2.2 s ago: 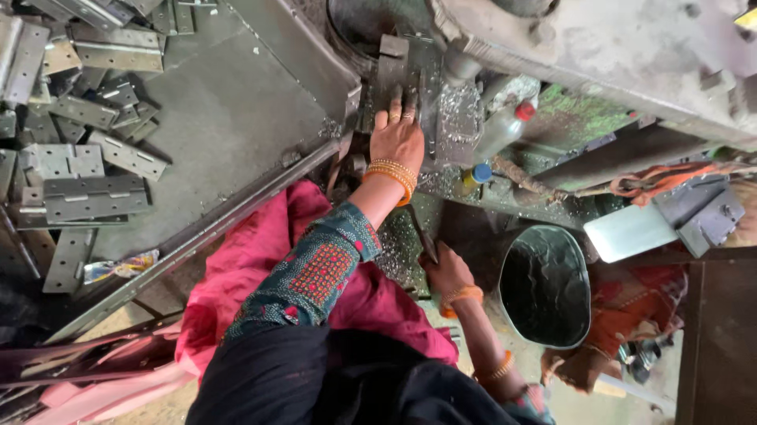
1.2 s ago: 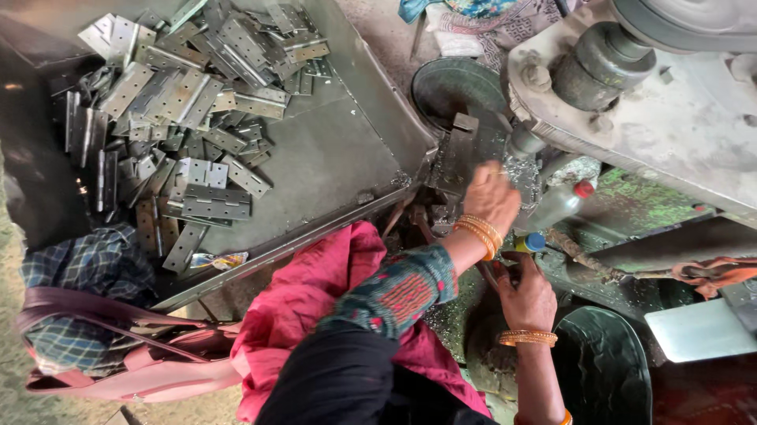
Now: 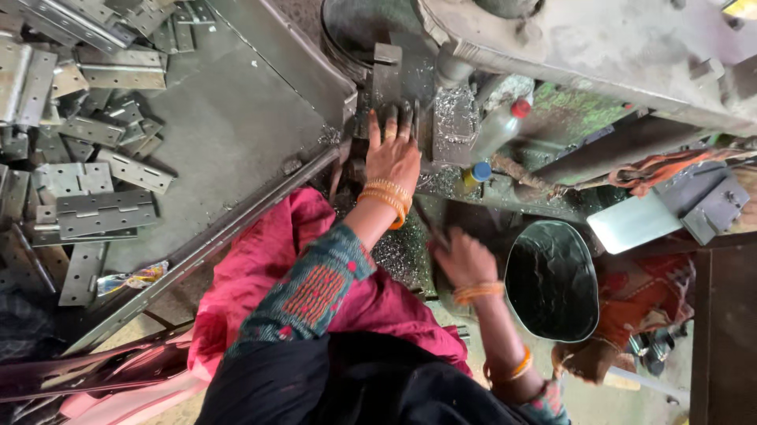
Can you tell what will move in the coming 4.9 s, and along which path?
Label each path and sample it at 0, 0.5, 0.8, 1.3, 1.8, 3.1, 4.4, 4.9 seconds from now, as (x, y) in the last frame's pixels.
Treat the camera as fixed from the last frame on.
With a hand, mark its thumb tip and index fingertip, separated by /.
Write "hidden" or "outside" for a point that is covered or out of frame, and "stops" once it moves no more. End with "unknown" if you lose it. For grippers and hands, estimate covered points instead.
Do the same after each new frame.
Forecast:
steel hinge: (405, 120) (409, 109) (410, 103) (418, 94) (412, 87) hidden hidden hidden
dark steel hinge: (106, 213) (106, 213) (106, 213) (106, 213) (106, 213) (404, 138) (411, 104) (410, 119)
left hand: (412, 145)/(414, 116) (411, 139)/(410, 116) (409, 135)/(410, 119) (412, 123)/(413, 105) (311, 156)/(314, 146) (412, 173)/(406, 168) (413, 134)/(411, 123) (408, 143)/(414, 120)
right hand: (430, 246)/(449, 241) (428, 248)/(448, 247) (427, 250)/(445, 247) (438, 249)/(454, 239) (454, 226)/(468, 216) (443, 223)/(457, 208) (431, 251)/(444, 248) (447, 227)/(463, 208)

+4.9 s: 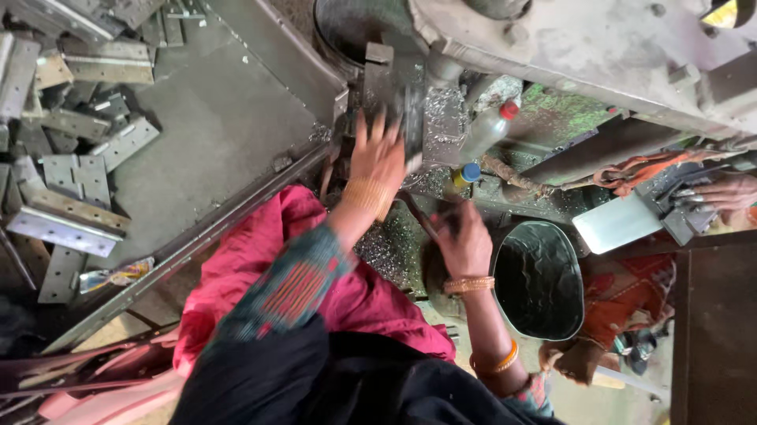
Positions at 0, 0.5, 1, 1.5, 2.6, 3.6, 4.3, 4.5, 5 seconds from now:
metal pipe lever handle: (420, 217) (428, 212) (423, 211) (425, 222) (425, 211) (418, 223) (413, 236) (419, 214) (432, 199)
dark steel hinge: (400, 118) (421, 126) (401, 127) (401, 118) (397, 119) (406, 100) (406, 89) (405, 106) (328, 108)
left hand: (398, 142)/(404, 119) (434, 143)/(423, 139) (408, 154)/(400, 136) (407, 143)/(403, 124) (403, 143)/(398, 128) (401, 127)/(401, 101) (404, 117)/(406, 99) (405, 143)/(402, 119) (316, 114)/(307, 100)
right hand: (436, 226)/(452, 208) (436, 206)/(447, 192) (435, 220)/(446, 205) (426, 247)/(443, 239) (426, 226)/(442, 212) (421, 249)/(435, 247) (412, 256)/(427, 252) (435, 226)/(450, 211) (443, 177)/(454, 171)

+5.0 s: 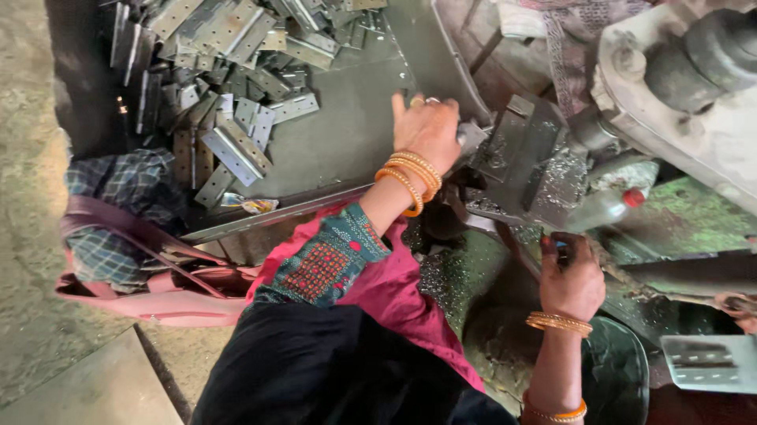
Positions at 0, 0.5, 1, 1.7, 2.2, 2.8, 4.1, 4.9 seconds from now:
metal pipe lever handle: (520, 255) (520, 256) (502, 228) (534, 243) (534, 243) (534, 243) (535, 242) (499, 278)
dark steel hinge: (468, 138) (379, 127) stops
steel hinge: (292, 109) (295, 100) (391, 132) (461, 238) (461, 253) (479, 241) (505, 196) (522, 190)
left hand: (451, 140)/(449, 125) (313, 102)/(308, 95) (384, 143)/(382, 135) (454, 229)/(451, 210) (456, 243)/(458, 226) (457, 244)/(469, 219) (504, 227)/(502, 217) (518, 222)/(538, 198)
right hand: (546, 238)/(559, 237) (541, 251)/(555, 249) (497, 241)/(518, 225) (466, 261)/(465, 235) (475, 268)/(476, 246) (495, 246)/(493, 230) (559, 238)/(563, 219) (509, 298)/(512, 280)

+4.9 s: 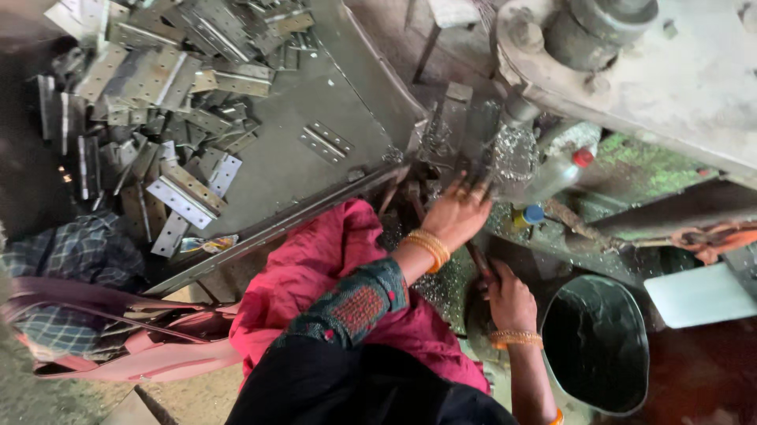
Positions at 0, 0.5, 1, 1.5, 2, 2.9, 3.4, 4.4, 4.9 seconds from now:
metal pipe lever handle: (480, 262) (470, 259) (473, 262) (475, 258) (469, 273) (485, 237) (487, 241) (476, 263) (478, 256)
steel hinge: (475, 175) (477, 161) (474, 157) (477, 151) (488, 129) (449, 172) (462, 156) (478, 152) (483, 136)
left hand: (482, 205)/(495, 179) (471, 193)/(460, 179) (472, 189)/(467, 177) (474, 180)/(472, 165) (475, 157)/(478, 140) (460, 198)/(469, 179) (471, 189)/(469, 181) (476, 180)/(475, 151) (479, 164)/(478, 145)
right hand: (493, 279)/(493, 262) (473, 281)/(485, 272) (471, 280)/(488, 284) (472, 284)/(489, 290) (471, 287)/(483, 287) (501, 230)/(511, 221) (500, 234)/(508, 226) (472, 282)/(489, 285) (477, 281)/(493, 283)

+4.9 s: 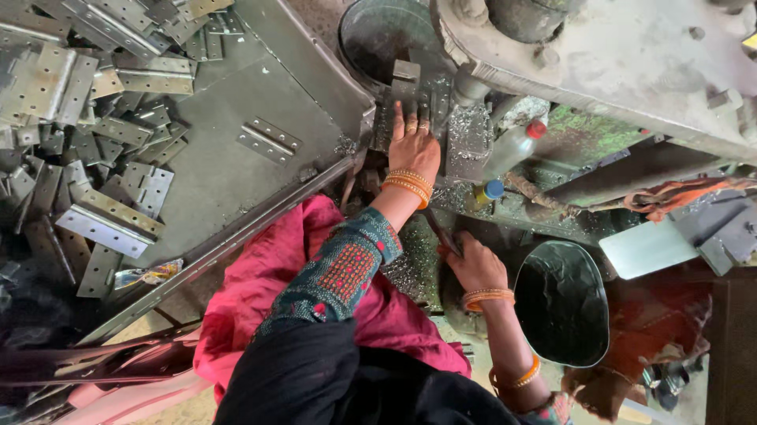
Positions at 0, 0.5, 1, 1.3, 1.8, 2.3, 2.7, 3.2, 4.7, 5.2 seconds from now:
metal pipe lever handle: (440, 233) (433, 249) (443, 222) (450, 220) (446, 218) stops
dark steel hinge: (269, 139) (269, 139) (269, 130) (290, 126) (272, 141) (416, 132) (419, 136) (421, 127) (434, 79) (434, 79)
steel hinge: (428, 113) (435, 101) (424, 96) (424, 96) (424, 96) (424, 96) (424, 96) (424, 96) hidden hidden
shiny steel hinge: (110, 223) (110, 223) (110, 223) (110, 223) (110, 223) (110, 223) (110, 223) (110, 223) (234, 157) (218, 146)
left hand: (431, 140)/(427, 120) (433, 135)/(429, 112) (289, 154)/(300, 133) (298, 139)/(292, 120) (281, 150)/(276, 126) (418, 154)/(415, 151) (429, 162)/(424, 157) (428, 150)/(424, 135) (245, 160)/(242, 152) (219, 151)/(200, 135)
right hand: (442, 258)/(457, 257) (438, 264)/(456, 262) (459, 222)/(474, 210) (467, 211)/(482, 198) (463, 214)/(476, 209) (458, 215)/(472, 212) stops

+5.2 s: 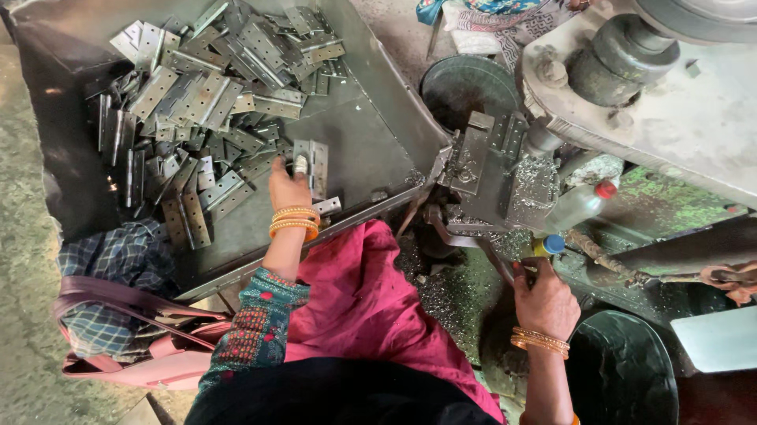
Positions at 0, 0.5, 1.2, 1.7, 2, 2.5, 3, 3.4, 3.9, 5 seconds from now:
metal pipe lever handle: (499, 264) (496, 263) (499, 278) (485, 297) (484, 304) (484, 295) (490, 284) (489, 293) (507, 270) (528, 287)
grey steel hinge: (324, 208) (340, 188) (488, 198) (487, 188) (491, 182) (498, 169) (502, 159) (493, 153) (505, 179) (511, 206)
left hand: (307, 173)/(296, 157) (342, 188)/(334, 175) (491, 236)/(496, 207) (494, 211)/(489, 186) (490, 211)/(488, 192) (491, 200)/(492, 184) (490, 185)/(493, 172) (490, 189)/(490, 174) (507, 203)/(510, 191) (513, 231)/(509, 210)
right hand: (517, 269)/(534, 267) (513, 271)/(528, 268) (501, 286)/(516, 277) (483, 308)/(498, 314) (479, 312)/(493, 320) (483, 307)/(497, 317) (484, 306)/(501, 317) (487, 303)/(500, 303) (518, 267)/(530, 264) (541, 292)/(562, 285)

